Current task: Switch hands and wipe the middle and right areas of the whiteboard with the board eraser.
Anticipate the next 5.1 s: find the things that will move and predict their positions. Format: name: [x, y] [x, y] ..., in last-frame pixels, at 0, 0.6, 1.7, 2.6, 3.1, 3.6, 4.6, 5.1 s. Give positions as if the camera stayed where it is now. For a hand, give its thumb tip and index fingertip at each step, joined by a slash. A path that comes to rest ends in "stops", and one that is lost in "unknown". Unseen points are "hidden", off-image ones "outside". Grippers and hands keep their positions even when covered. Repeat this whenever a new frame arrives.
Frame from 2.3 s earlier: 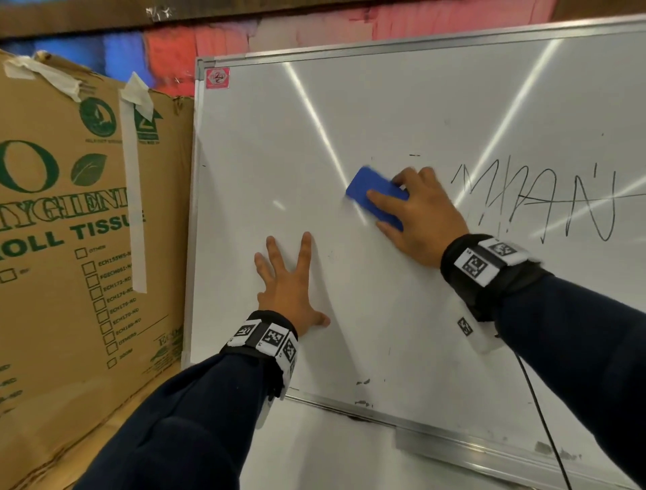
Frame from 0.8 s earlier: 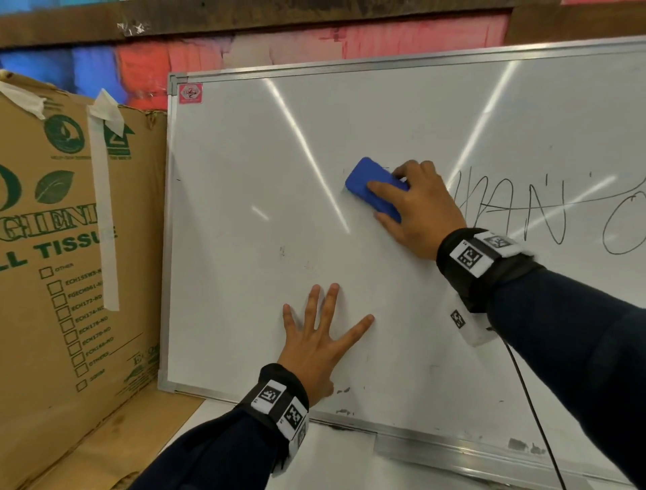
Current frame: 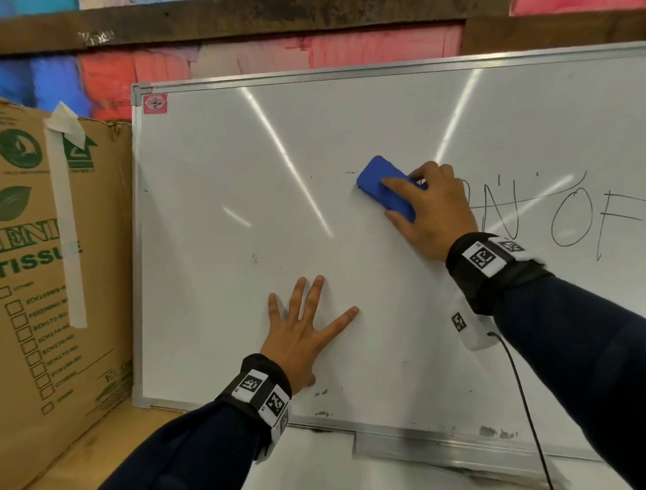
blue board eraser: [390, 188] [410, 230] [436, 179] [372, 184] [411, 229] [441, 252] [474, 218] [498, 190]
left hand: [313, 378]/[350, 302] [325, 355]/[374, 290] [352, 334]/[393, 265] [352, 332]/[391, 262] [353, 329]/[390, 261] [353, 330]/[395, 259] [399, 296]/[414, 234] [417, 286]/[413, 202]
right hand: [390, 216]/[388, 186] [421, 253]/[409, 223] [432, 209]/[434, 179] [375, 211]/[372, 182] [419, 250]/[413, 222] [440, 280]/[443, 249] [464, 244]/[475, 216] [479, 213]/[499, 192]

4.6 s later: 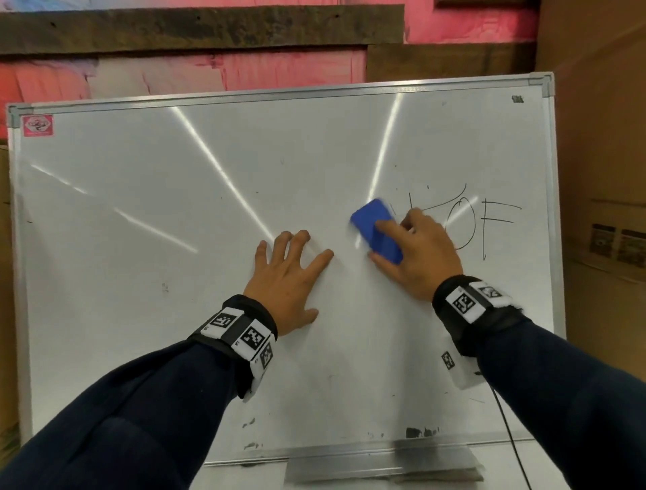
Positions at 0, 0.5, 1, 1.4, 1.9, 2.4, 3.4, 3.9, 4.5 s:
blue board eraser: [380, 230] [398, 203] [383, 224] [407, 229] [411, 240] [443, 200] [474, 231] [474, 242] [515, 232]
left hand: [318, 312]/[327, 249] [335, 300]/[323, 218] [336, 305]/[330, 220] [354, 307]/[349, 218] [367, 308]/[362, 222] [365, 309]/[368, 224] [381, 309]/[387, 230] [392, 308]/[390, 231] [393, 310]/[394, 234]
right hand: [373, 255]/[381, 228] [383, 225]/[399, 205] [380, 246]/[389, 220] [406, 251]/[413, 225] [413, 263]/[416, 235] [433, 222]/[448, 196] [464, 251]/[481, 225] [467, 262]/[482, 236] [496, 250]/[515, 227]

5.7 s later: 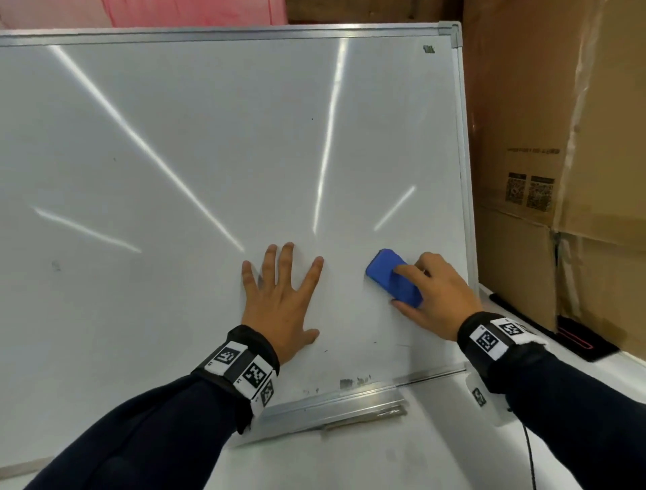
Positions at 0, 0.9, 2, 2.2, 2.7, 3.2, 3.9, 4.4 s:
blue board eraser: [395, 278] [344, 357] [342, 368] [280, 346] [301, 376] [264, 376] [305, 405] [307, 408]
left hand: [322, 329]/[317, 254] [310, 400]/[303, 313] [239, 414]/[221, 325] [235, 415]/[205, 326] [224, 405]/[197, 326] [197, 406]/[184, 334] [282, 437]/[281, 389] [277, 422]/[274, 399]
right hand: [395, 308]/[395, 272] [364, 380]/[340, 352] [358, 386]/[334, 363] [299, 367]/[281, 342] [320, 394]/[293, 370] [285, 391]/[260, 371] [319, 417]/[298, 392] [322, 421]/[298, 394]

